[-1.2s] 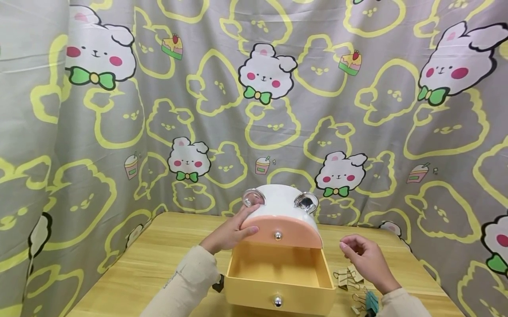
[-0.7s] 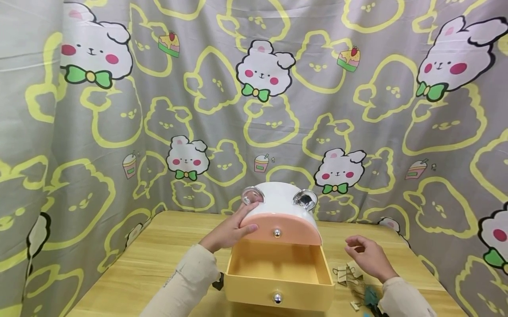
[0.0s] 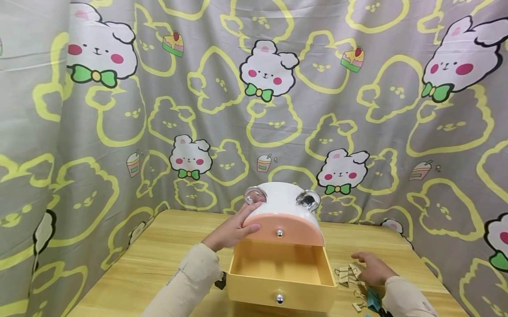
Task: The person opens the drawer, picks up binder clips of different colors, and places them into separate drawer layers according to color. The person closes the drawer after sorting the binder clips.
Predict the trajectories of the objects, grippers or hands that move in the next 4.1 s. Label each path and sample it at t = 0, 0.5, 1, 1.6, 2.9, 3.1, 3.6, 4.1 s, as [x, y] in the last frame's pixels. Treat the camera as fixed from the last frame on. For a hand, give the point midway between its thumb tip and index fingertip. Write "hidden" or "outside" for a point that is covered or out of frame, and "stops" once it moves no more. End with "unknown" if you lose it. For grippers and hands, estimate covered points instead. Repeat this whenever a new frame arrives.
large yellow binder clip: [356, 271] [356, 271] [357, 271] [359, 265] [359, 255] [358, 254] stops
right hand: [357, 270] [360, 273] [360, 277] [363, 267] [360, 256] [359, 254] stops

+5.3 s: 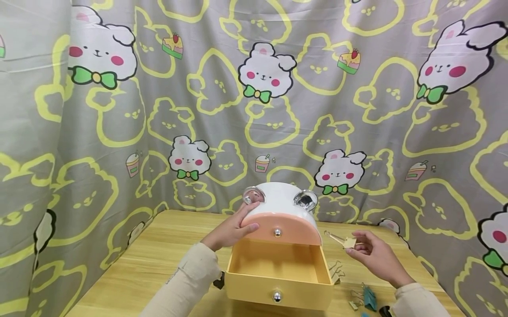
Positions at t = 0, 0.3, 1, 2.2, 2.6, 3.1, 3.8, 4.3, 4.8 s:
large yellow binder clip: [348, 243] [349, 243] [349, 242] [328, 253] [320, 257] [317, 265] [305, 277] stops
right hand: [350, 243] [351, 243] [351, 241] [330, 255] [322, 260] [317, 266] [323, 258] [327, 255] [332, 257]

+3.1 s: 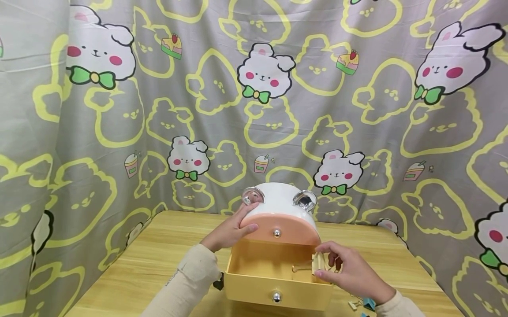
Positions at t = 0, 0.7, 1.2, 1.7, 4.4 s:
large yellow binder clip: [316, 265] [304, 277] stops
right hand: [316, 266] [323, 258] [327, 255] [331, 257] unknown

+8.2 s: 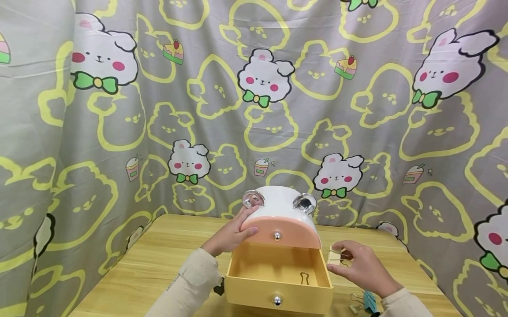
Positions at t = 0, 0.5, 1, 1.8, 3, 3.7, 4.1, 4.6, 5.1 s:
large yellow binder clip: [335, 258] [335, 257] [332, 256] [317, 260] [305, 262] [281, 270] stops
right hand: [330, 260] [330, 259] [326, 259] [311, 263] [302, 265] [323, 257] [333, 261] [340, 282] [343, 306]

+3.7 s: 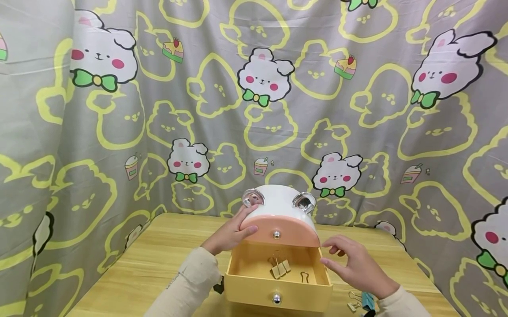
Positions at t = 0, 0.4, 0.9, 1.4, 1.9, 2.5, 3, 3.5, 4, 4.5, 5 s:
small yellow binder clip: [353, 306] [353, 306] [353, 306] [350, 304] [348, 302] hidden hidden [348, 280] [346, 268] hidden hidden
right hand: [322, 255] [332, 260] [338, 281] [342, 304] [346, 309] [344, 305] [343, 301] [343, 284] [341, 272] [338, 263] [334, 259]

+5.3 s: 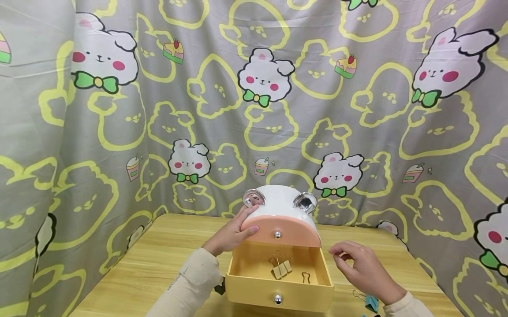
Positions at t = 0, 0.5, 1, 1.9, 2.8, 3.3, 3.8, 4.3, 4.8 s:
yellow drawer: [279, 281] [279, 281] [279, 281] [279, 281] [279, 277] [279, 262] [278, 254] stops
right hand: [332, 257] [328, 255] [320, 255] [328, 247] [324, 267] [320, 259] [318, 255] [312, 270] [272, 288]

